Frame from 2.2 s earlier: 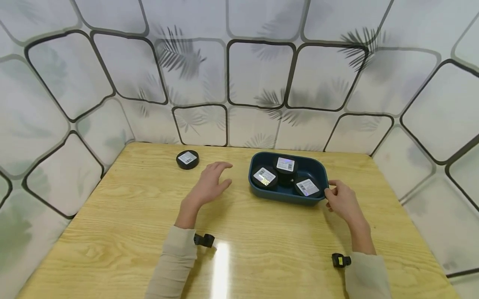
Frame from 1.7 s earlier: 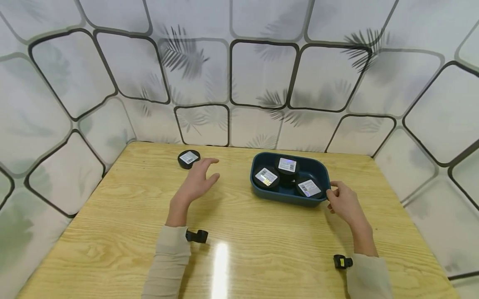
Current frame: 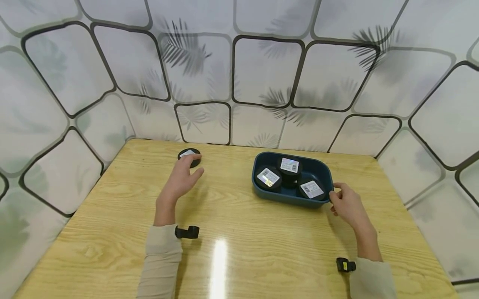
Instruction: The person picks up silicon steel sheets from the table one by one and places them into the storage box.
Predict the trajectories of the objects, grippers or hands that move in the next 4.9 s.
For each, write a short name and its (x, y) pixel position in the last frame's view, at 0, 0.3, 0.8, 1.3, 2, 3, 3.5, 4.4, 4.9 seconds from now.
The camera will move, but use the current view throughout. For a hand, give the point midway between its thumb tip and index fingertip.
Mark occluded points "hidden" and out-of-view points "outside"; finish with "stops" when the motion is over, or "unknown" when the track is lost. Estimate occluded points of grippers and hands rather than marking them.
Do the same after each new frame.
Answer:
left hand: (202, 162) (201, 162) (199, 162) (197, 162) (193, 163) (189, 160) (186, 150) (191, 152) (189, 159)

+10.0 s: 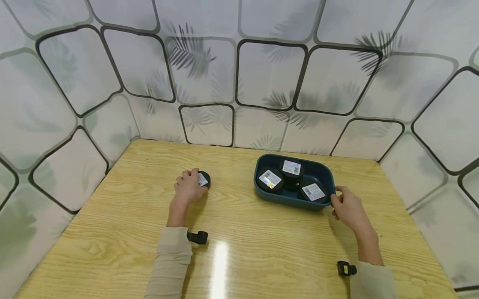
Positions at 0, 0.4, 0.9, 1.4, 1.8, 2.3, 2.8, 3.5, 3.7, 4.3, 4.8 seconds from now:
black round silicon steel disc with white label: (202, 180) (202, 180) (203, 181) (204, 183) (204, 185) (206, 187) (207, 189) stops
left hand: (201, 178) (201, 179) (202, 179) (202, 180) (203, 183) (205, 185) (207, 187) (210, 189) stops

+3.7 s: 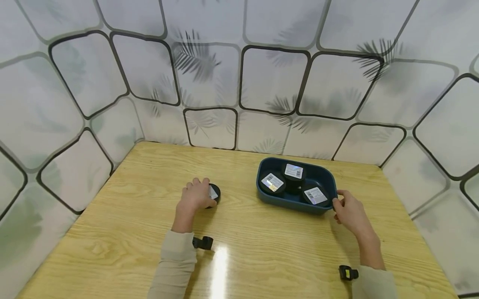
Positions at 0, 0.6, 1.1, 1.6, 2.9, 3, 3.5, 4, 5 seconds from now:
black round silicon steel disc with white label: (213, 194) (213, 194) (212, 194) (213, 194) (213, 194) (213, 194) (217, 196) (224, 199) (232, 204)
left hand: (212, 192) (213, 193) (212, 193) (213, 193) (213, 194) (213, 194) (217, 197) (224, 201) (232, 205)

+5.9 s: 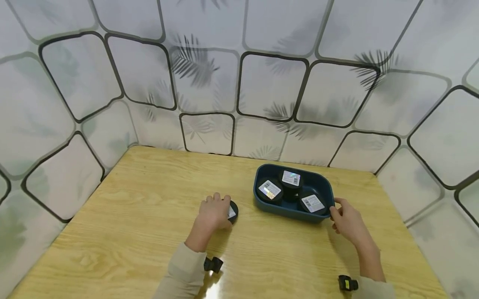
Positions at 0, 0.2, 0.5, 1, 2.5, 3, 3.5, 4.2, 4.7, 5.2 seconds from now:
black round silicon steel disc with white label: (231, 212) (231, 212) (231, 212) (236, 215) (278, 233) (289, 237) (303, 211) (314, 198) stops
left hand: (231, 214) (230, 214) (230, 214) (235, 217) (276, 233) (290, 236) (306, 211) (317, 198) (320, 200) unknown

